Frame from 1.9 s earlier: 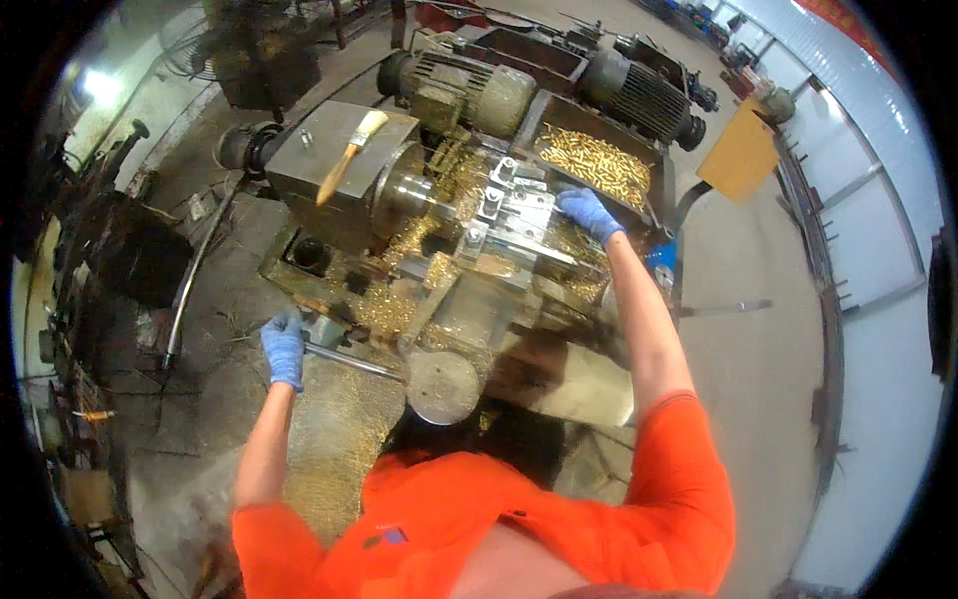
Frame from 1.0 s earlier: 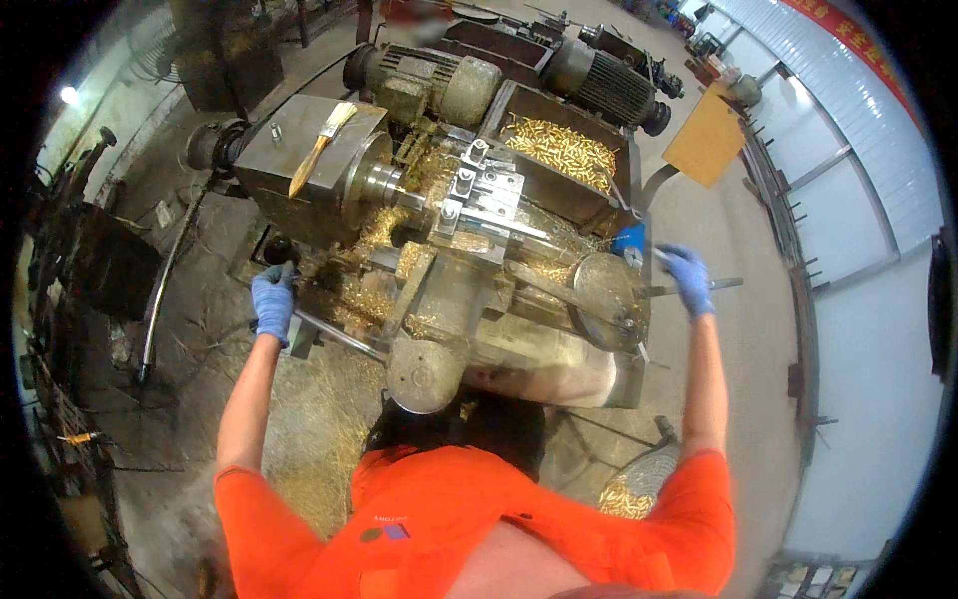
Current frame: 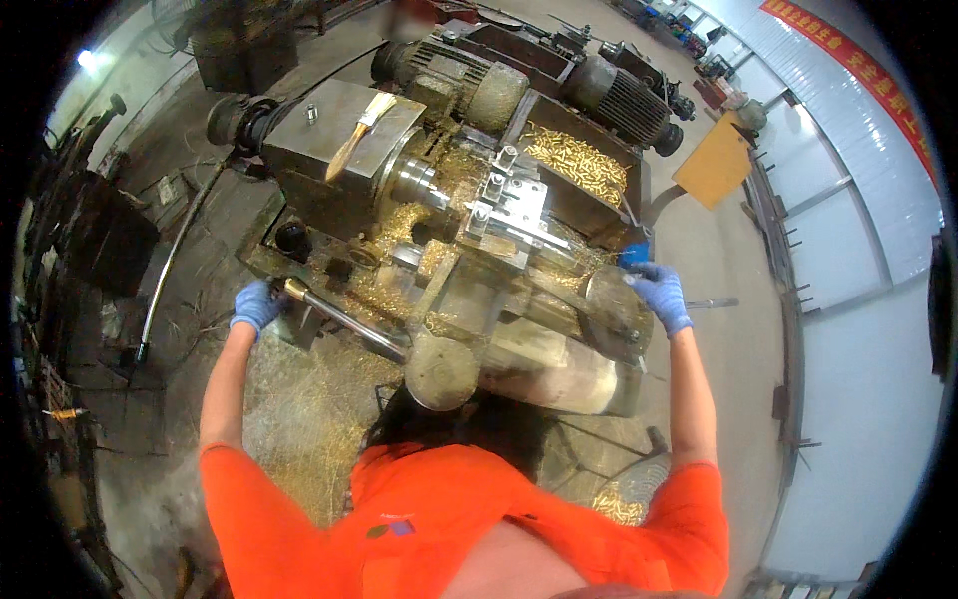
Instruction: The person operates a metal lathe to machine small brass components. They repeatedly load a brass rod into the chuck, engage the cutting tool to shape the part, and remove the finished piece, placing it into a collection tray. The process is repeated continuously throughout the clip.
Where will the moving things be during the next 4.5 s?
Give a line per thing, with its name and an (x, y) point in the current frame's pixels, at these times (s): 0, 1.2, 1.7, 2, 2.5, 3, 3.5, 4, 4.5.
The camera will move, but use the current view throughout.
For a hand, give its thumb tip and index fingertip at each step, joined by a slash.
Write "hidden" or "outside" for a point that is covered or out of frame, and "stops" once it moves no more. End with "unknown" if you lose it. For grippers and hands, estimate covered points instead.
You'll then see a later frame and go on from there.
long curved steel lever: (172, 252) (172, 252) (183, 229) (190, 251) (221, 273) stops
small brass workpiece: hidden hidden hidden hidden (455, 261) (492, 321) (492, 318) hidden hidden
left hand: (287, 293)/(276, 280) (288, 318)/(281, 310) (153, 305)/(143, 302) (175, 334)/(166, 339) (277, 286)/(280, 282) (476, 315)/(498, 328) (485, 347)/(499, 338) (376, 255)/(377, 248) (355, 179)/(340, 154)
right hand: (627, 279)/(632, 273) (611, 288)/(618, 276) (431, 223)/(441, 205) (422, 216)/(435, 201) (456, 291)/(461, 270) (494, 391)/(494, 347) (481, 390)/(493, 332) (583, 259)/(602, 222) (538, 344)/(555, 315)

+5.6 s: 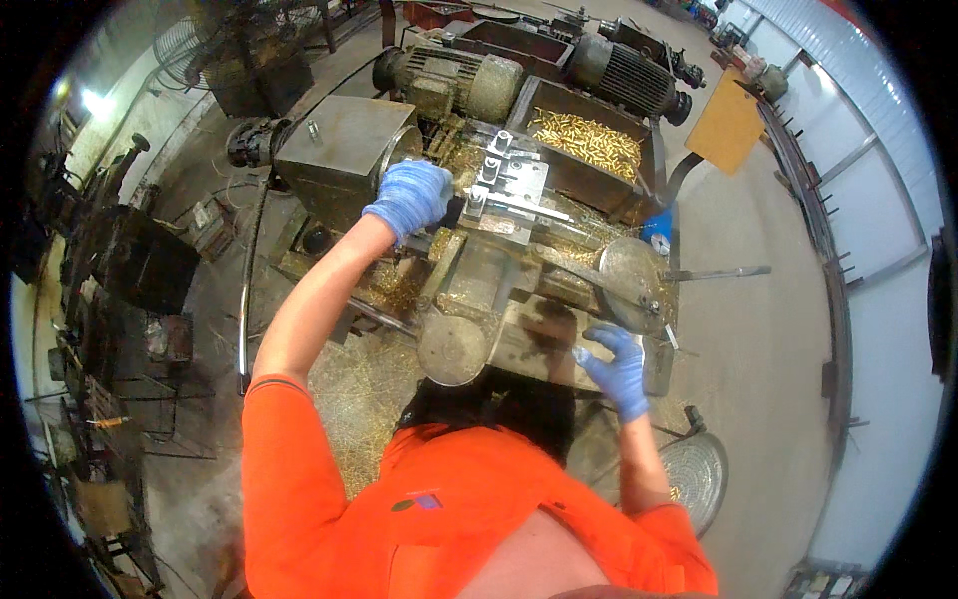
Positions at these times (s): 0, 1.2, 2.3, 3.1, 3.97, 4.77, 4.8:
wooden-handled paintbrush: hidden (455, 118) (417, 92) (317, 156) stops
small brass workpiece: hidden hidden hidden hidden (651, 381) (488, 323) (474, 318)
left hand: (447, 190)/(441, 189) (458, 120)/(455, 115) (406, 116)/(393, 92) (243, 171)/(241, 148) (475, 314)/(481, 300) (484, 323)/(488, 323) (470, 319)/(475, 319)
right hand: (577, 355)/(591, 336) (598, 368)/(609, 358) (616, 392)/(628, 385) (655, 493)/(667, 491) (603, 413)/(621, 387) (503, 349)/(513, 339) (497, 342)/(509, 333)

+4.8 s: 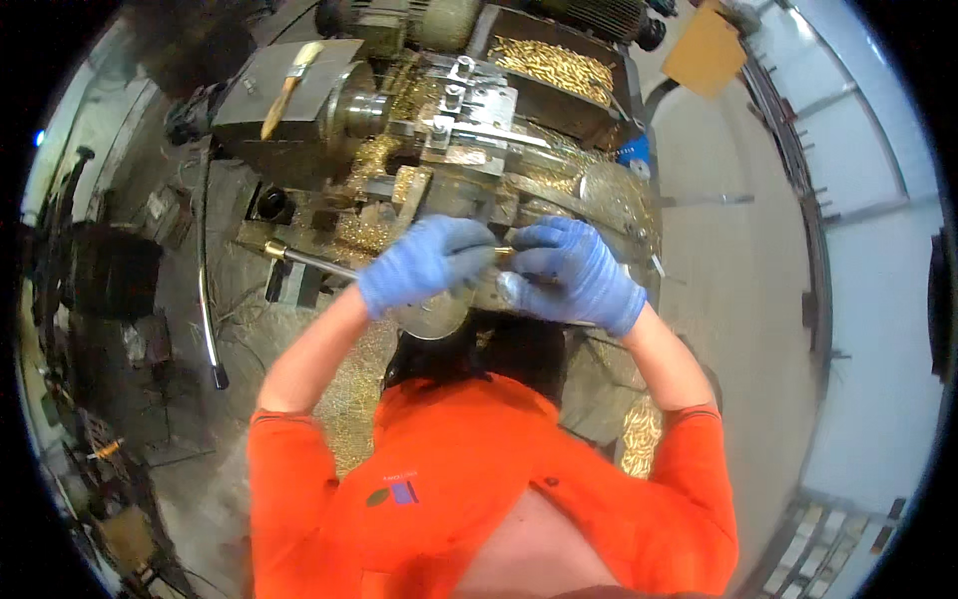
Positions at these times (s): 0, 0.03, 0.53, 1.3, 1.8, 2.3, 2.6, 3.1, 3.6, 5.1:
brass-tipped steel lever: (322, 265) (322, 265) (322, 265) (322, 265) (322, 265) (322, 265) (322, 265) (322, 265) (310, 285) (305, 267)
long curved steel lever: (202, 262) (202, 262) (203, 258) (165, 253) (161, 254) (168, 235) (164, 262) stops
straight steel feed lever: (707, 199) (707, 199) (707, 199) (707, 199) (707, 199) (707, 199) (707, 199) (709, 198) (713, 243) (683, 317)
steel tool slide with cutters: (473, 115) (473, 115) (473, 115) (473, 115) (473, 115) (473, 115) (473, 115) (473, 115) (458, 113) (440, 107)
small brass workpiece: (504, 252) (495, 246) (392, 120) (386, 121) stops
left hand: (487, 256)/(489, 256) (471, 252)/(474, 253) (223, 341)/(214, 335) (164, 336)/(159, 327) (158, 336)/(153, 334) (175, 308)/(166, 309) (284, 285)/(274, 280) (261, 267)/(255, 259) (275, 228)/(265, 238) (264, 211)/(261, 218)
right hand: (511, 283)/(522, 272) (505, 276)/(516, 266) (401, 154)/(412, 132) (390, 160)/(411, 137) (599, 295)/(644, 257) (753, 415)/(789, 370) (665, 294)/(674, 270) (680, 236)/(687, 206) (673, 241)/(679, 236) (701, 361)/(709, 361)

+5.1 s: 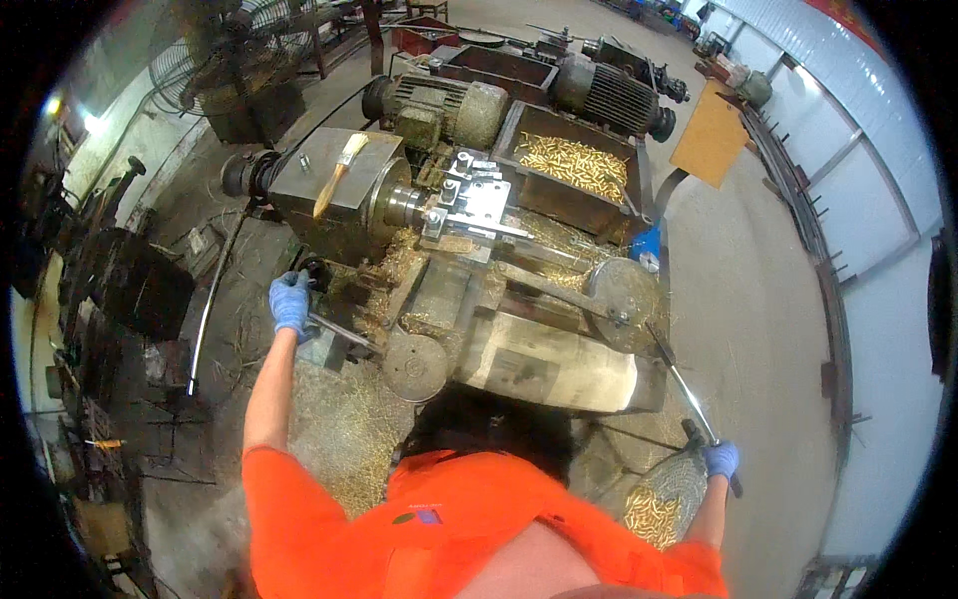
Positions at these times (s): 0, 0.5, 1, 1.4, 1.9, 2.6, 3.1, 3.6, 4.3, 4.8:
brass-tipped steel lever: (338, 329) (335, 343) (329, 398) (324, 393) (327, 391) (334, 386) stops
straight steel feed lever: (693, 404) (717, 352) (712, 372) (707, 385) (704, 388) (711, 385) (710, 388) (709, 393) (707, 399) (703, 407)
steel tool slide with cutters: (469, 205) (482, 206) (475, 231) (471, 230) (473, 229) (475, 218) stops
left hand: (307, 272)/(303, 277) (302, 305)/(294, 309) (289, 379)/(289, 388) (285, 371)/(285, 381) (287, 372)/(288, 381) (334, 352)/(326, 351) stops
right hand: (707, 446)/(716, 446) (714, 356)/(725, 348) (735, 392)/(743, 389) (731, 410)/(737, 410) (728, 415)/(735, 417) (729, 419)/(733, 421) (725, 427)/(731, 427) (721, 433)/(728, 434) (713, 444)/(722, 444) (708, 449)/(716, 449)

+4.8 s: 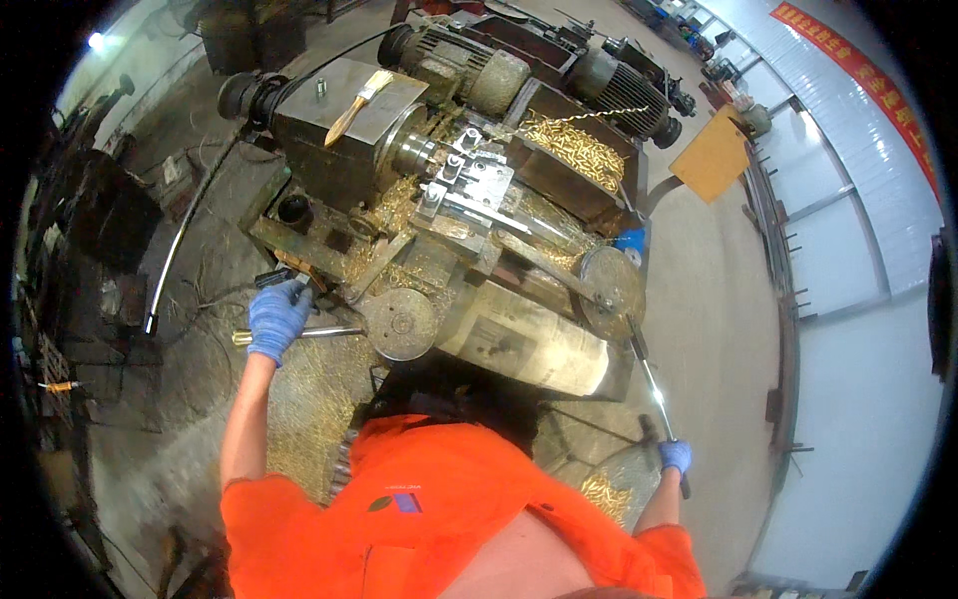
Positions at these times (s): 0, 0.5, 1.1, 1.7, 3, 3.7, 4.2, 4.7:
brass-tipped steel lever: (307, 334) (307, 334) (295, 351) (315, 418) (355, 375) stops
straight steel feed lever: (660, 404) (658, 404) (684, 337) (680, 323) (671, 386) (670, 390) (665, 392) (664, 400)
steel tool slide with cutters: (470, 181) (460, 184) (446, 202) (419, 230) (447, 206) stops
left hand: (308, 292)/(301, 290) (311, 293)/(304, 292) (258, 326)/(260, 333) (285, 418)/(291, 438) (365, 383)/(352, 382) stops
right hand: (663, 445)/(670, 447) (655, 435)/(668, 438) (680, 337)/(690, 325) (679, 329)/(685, 318) (684, 420)/(689, 422) (680, 430)/(685, 431) (674, 435)/(682, 437) (669, 442)/(678, 443)

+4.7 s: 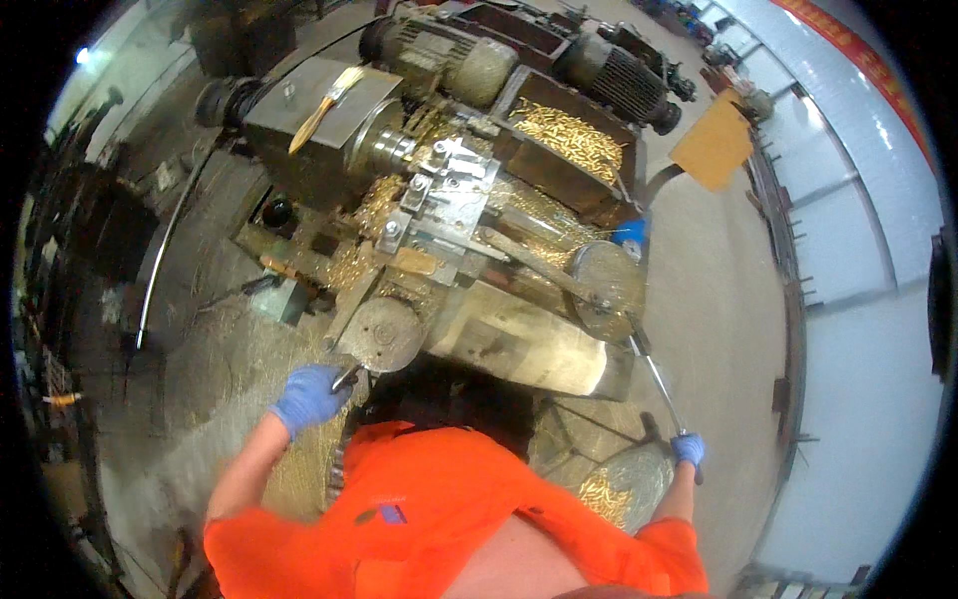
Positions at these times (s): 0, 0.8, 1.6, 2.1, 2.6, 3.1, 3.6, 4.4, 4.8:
brass-tipped steel lever: (341, 380) (325, 393) (300, 330) (301, 282) (293, 291) (322, 301) (330, 288) stops
straight steel feed lever: (666, 397) (661, 397) (685, 308) (663, 392) (674, 377) (668, 230) stops
steel tool slide with cutters: (443, 199) (442, 199) (472, 193) (462, 166) (449, 168) (479, 170) stops
black switch handle: (259, 285) (259, 285) (259, 285) hidden hidden hidden (270, 248) (275, 278) (255, 292)
left hand: (349, 390)/(339, 387) (311, 402)/(311, 406) (241, 272)/(250, 283) (266, 209)/(268, 218) (264, 220)/(261, 231) (288, 227)/(289, 243) (272, 248)/(271, 247) (275, 286)/(269, 278) (253, 300)/(247, 295)
right hand: (672, 441)/(681, 441) (641, 376)/(658, 366) (669, 310)/(676, 298) (641, 369)/(653, 374) (647, 354)/(660, 353) (573, 201)/(576, 197) (679, 324)/(682, 321) (507, 259)/(519, 229) (685, 303)/(707, 292)

